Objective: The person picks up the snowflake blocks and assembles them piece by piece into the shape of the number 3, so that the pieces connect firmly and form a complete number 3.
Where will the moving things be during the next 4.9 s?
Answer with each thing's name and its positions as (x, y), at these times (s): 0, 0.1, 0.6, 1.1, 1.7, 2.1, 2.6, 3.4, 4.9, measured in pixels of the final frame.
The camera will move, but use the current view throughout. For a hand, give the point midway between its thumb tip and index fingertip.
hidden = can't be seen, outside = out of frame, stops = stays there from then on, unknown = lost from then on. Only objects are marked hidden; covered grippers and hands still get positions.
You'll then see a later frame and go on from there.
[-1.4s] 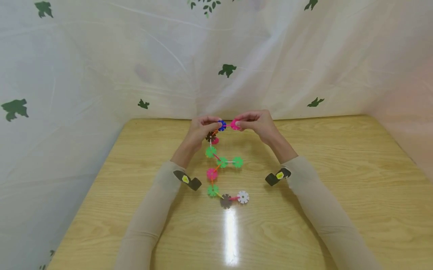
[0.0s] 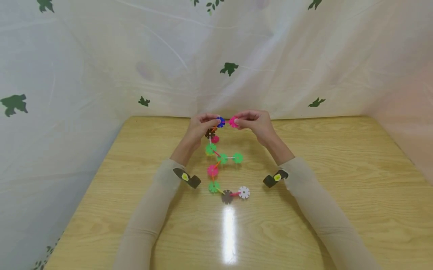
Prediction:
multicolored snowflake block assembly: (223, 158) (223, 158) (222, 158) (221, 158) (222, 161) (226, 167) (220, 164) (218, 162) (224, 170)
pink snowflake block: (216, 140) (216, 140) (216, 140) (216, 140) (216, 140) (216, 140) (216, 140) (215, 139) (231, 128)
left hand: (221, 119) (221, 119) (221, 119) (220, 119) (222, 121) (226, 127) (216, 125) (216, 123) (224, 128)
right hand: (235, 119) (235, 119) (235, 119) (235, 118) (233, 120) (229, 123) (224, 132) (216, 141) (233, 127)

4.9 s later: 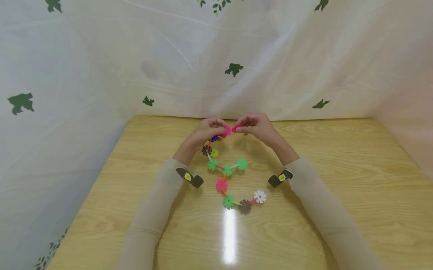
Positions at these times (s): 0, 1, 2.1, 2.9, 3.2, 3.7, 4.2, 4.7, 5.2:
multicolored snowflake block assembly: (227, 170) (227, 171) (223, 171) (217, 168) (218, 168) (220, 171) stops
pink snowflake block: (235, 129) (235, 129) (232, 130) (225, 127) (224, 127) (230, 130) (232, 132) stops
yellow snowflake block: (214, 152) (214, 152) (214, 152) (214, 152) (215, 154) (234, 143) (240, 130) stops
left hand: (228, 129) (229, 130) (226, 129) (219, 128) (218, 128) (224, 130) (225, 131) (228, 132) (229, 132)
right hand: (237, 128) (235, 129) (232, 128) (217, 151) (217, 153) (235, 141) (242, 129) stops

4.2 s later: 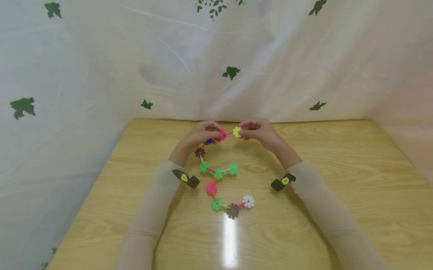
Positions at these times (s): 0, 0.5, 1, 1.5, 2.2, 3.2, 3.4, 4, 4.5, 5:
multicolored snowflake block assembly: (219, 173) (218, 174) (219, 174) (222, 172) (230, 162) (240, 165) (239, 164) (241, 160) (242, 160) (246, 160)
pink snowflake block: (229, 133) (231, 134) (232, 136) (232, 131) (228, 120) (232, 126) (233, 122) (238, 114) (243, 113) (235, 119)
yellow snowflake block: (237, 132) (237, 134) (238, 135) (238, 129) (234, 117) (238, 122) (239, 118) (243, 110) (244, 110) (230, 114)
left hand: (223, 133) (226, 134) (227, 134) (227, 131) (224, 123) (233, 128) (234, 125) (239, 116) (242, 115) (232, 120)
right hand: (240, 131) (239, 131) (239, 132) (241, 128) (243, 152) (251, 153) (252, 154) (252, 150) (241, 143) (250, 146)

